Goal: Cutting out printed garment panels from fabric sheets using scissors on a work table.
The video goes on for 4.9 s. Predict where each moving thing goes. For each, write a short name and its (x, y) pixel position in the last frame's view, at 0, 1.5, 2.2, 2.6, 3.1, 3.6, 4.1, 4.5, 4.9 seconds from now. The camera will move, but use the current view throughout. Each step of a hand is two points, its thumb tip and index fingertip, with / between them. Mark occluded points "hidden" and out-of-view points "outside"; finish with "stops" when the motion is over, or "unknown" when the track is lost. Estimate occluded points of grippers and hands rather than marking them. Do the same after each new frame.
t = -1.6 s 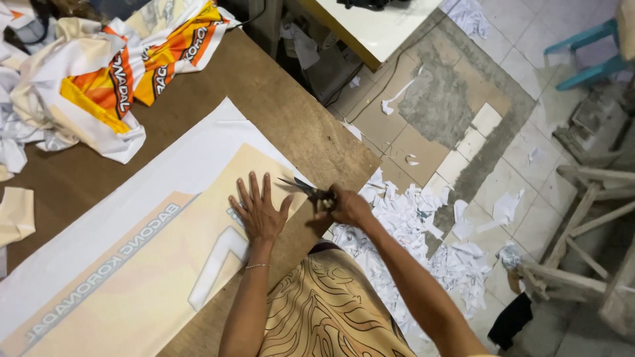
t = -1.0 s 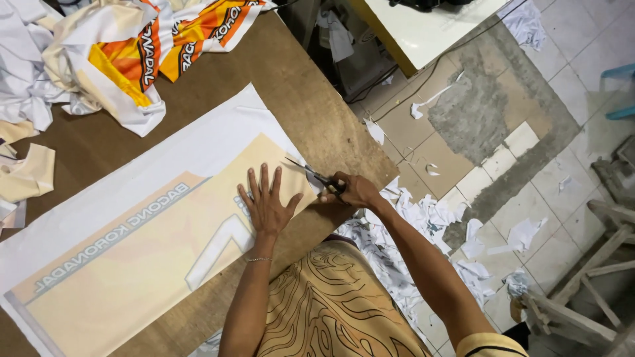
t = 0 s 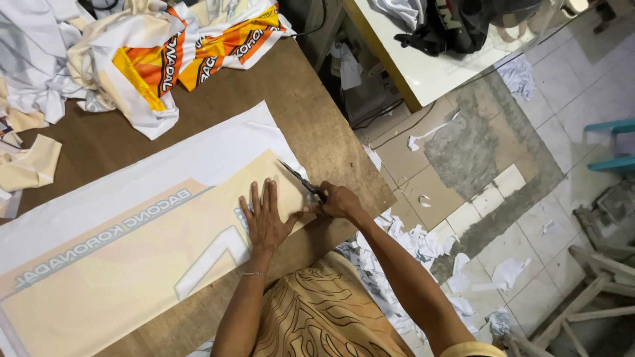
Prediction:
black-handled scissors: (307, 184) (279, 129) (276, 133) (268, 142) (258, 159) (241, 181) (221, 195) (213, 196) (221, 179)
folded jersey back panel with large number: (154, 253) (150, 237) (153, 244) (156, 247) (153, 248) (146, 251) (140, 254) (134, 255) (135, 256)
left hand: (302, 215)/(273, 180) (314, 189)/(289, 170) (315, 186)/(290, 168) (316, 186)/(292, 168) (319, 189)/(293, 167) (238, 226)/(227, 222) (232, 238)/(224, 224) (226, 239)/(222, 225) (237, 233)/(220, 216)
right hand: (323, 203)/(318, 192) (301, 135)/(289, 121) (297, 141)/(283, 128) (290, 151)/(280, 136) (275, 171)/(270, 151) (242, 210)/(252, 183) (233, 212)/(243, 202) (228, 214)/(234, 208) (238, 198)/(241, 173)

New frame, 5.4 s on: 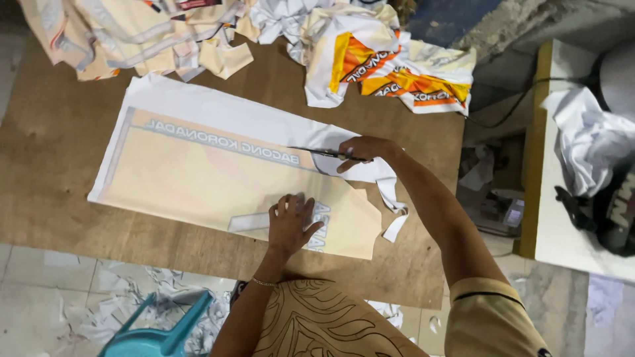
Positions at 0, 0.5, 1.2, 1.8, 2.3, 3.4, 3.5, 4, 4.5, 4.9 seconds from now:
black-handled scissors: (332, 154) (314, 150) (282, 143) (254, 135) (231, 131) (162, 113) (163, 112) (150, 112) (321, 198) (179, 282)
folded jersey back panel with large number: (233, 177) (234, 178) (215, 177) (206, 172) (199, 167) (195, 169) (195, 170) (228, 185) (228, 185) (255, 198)
left hand: (322, 224)/(311, 200) (322, 225)/(310, 202) (314, 228)/(308, 200) (297, 229)/(301, 204) (277, 232)/(285, 208) (278, 233)/(286, 205) (278, 234)/(286, 207) (267, 226)/(265, 221) (130, 204)/(116, 184) (139, 216)/(135, 211)
right hand: (339, 175)/(342, 160) (319, 171)/(326, 157) (286, 165)/(299, 153) (259, 158)/(270, 142) (231, 155)/(247, 137) (167, 137)/(186, 121) (169, 136)/(186, 120) (159, 136)/(174, 120) (324, 225)/(331, 212) (174, 305)/(186, 290)

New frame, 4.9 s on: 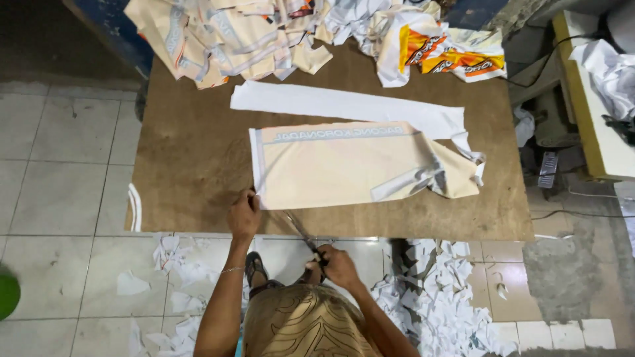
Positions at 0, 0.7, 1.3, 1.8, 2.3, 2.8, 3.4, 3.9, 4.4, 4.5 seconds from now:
black-handled scissors: (310, 243) (253, 234) (250, 224) (248, 200) (246, 186) (243, 167) (248, 153) (388, 175) (481, 192) (480, 188)
folded jersey back panel with large number: (357, 165) (342, 164) (342, 163) (345, 163) stops
long white fabric offcut: (357, 105) (357, 105) (357, 105) (357, 105) (357, 105) (357, 105) (357, 105) (322, 104) hidden hidden
thin white fabric trimming: hidden hidden hidden hidden (248, 173) (250, 179) (246, 184) (224, 130) hidden hidden
left hand: (258, 197)/(252, 194) (254, 214)/(246, 201) (251, 215)/(243, 202) (252, 216)/(242, 205) (250, 218)/(241, 207) (252, 219)/(242, 208) (239, 211)/(237, 200) (226, 128)/(220, 121) unknown
right hand: (312, 262)/(316, 251) (247, 250)/(258, 254) (244, 237)/(257, 245) (245, 205)/(253, 222) (241, 187)/(253, 204) (237, 170)/(251, 184) (244, 158)/(255, 171) (374, 190)/(386, 188) (463, 192)/(469, 204) (461, 192)/(470, 204)

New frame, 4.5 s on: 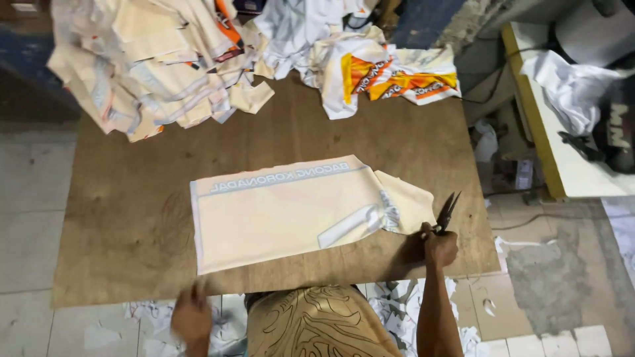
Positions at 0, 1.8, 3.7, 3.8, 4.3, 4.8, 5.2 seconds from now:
black-handled scissors: (444, 218) (401, 228) (446, 161) stops
yellow Team Lakay 27 jersey panel: (352, 71) hidden (368, 245) (355, 260) (299, 142) (292, 120) (272, 154)
right hand: (426, 223)/(437, 234) (384, 242)/(396, 243) (556, 351)/outside (544, 344)/(531, 344) (441, 131)/(449, 120) (407, 205)/(419, 187) (413, 174)/(430, 161)

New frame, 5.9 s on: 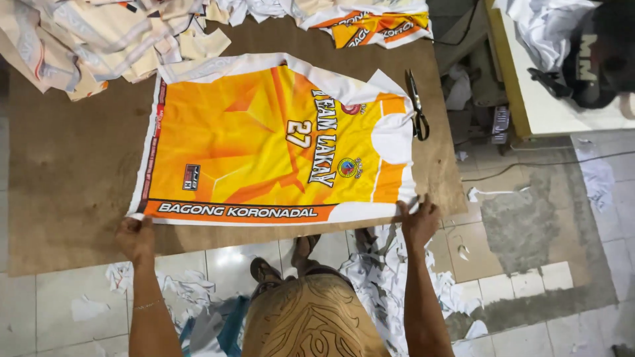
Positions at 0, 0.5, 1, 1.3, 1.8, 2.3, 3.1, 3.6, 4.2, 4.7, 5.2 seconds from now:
yellow Team Lakay 27 jersey panel: (278, 144) (262, 152) (239, 13) (251, 47) (277, 90) (272, 165) (271, 185) (265, 173) (277, 170) (279, 167) (224, 160)
left hand: (147, 217)/(140, 220) (94, 141)/(93, 141) unknown
right hand: (400, 201)/(419, 197) (428, 146)/(437, 150) (597, 52)/(570, 36) (489, 85)/(473, 81) (412, 143)/(420, 141) (442, 210)/(441, 207) (396, 126)/(394, 120) (389, 101)/(387, 98) (385, 108)/(391, 101) (342, 165)/(350, 150) (345, 193)/(351, 175)

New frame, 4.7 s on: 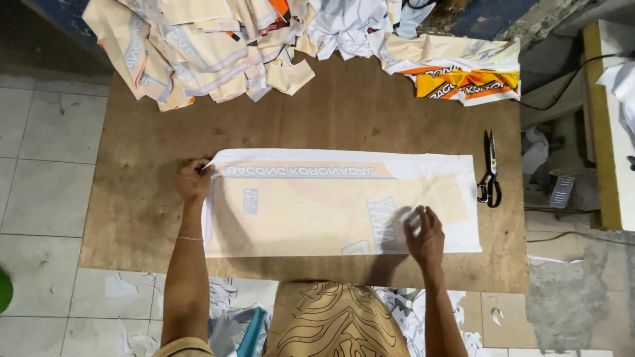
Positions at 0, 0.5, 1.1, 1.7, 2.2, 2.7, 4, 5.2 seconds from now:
black-handled scissors: (491, 170) (491, 170) (491, 170) (471, 197) (426, 279) (389, 298) (380, 288) (383, 256)
yellow Team Lakay 27 jersey panel: (337, 203) (287, 188) (273, 186) (273, 186) (265, 178) (270, 170) (286, 176) (284, 173)
left hand: (215, 164)/(209, 159) (176, 140)/(160, 131) (417, 256)/(422, 239) (407, 224)/(406, 213) (390, 154)/(391, 142) (395, 141)/(395, 140) (414, 242)/(411, 232) (388, 198)/(398, 173)
right hand: (407, 221)/(419, 207) (405, 249)/(414, 232) (475, 196)/(478, 185) (458, 223)/(474, 209) (410, 289)/(422, 289) (365, 314)/(379, 319) (358, 298)/(371, 302) (371, 272)/(382, 272)

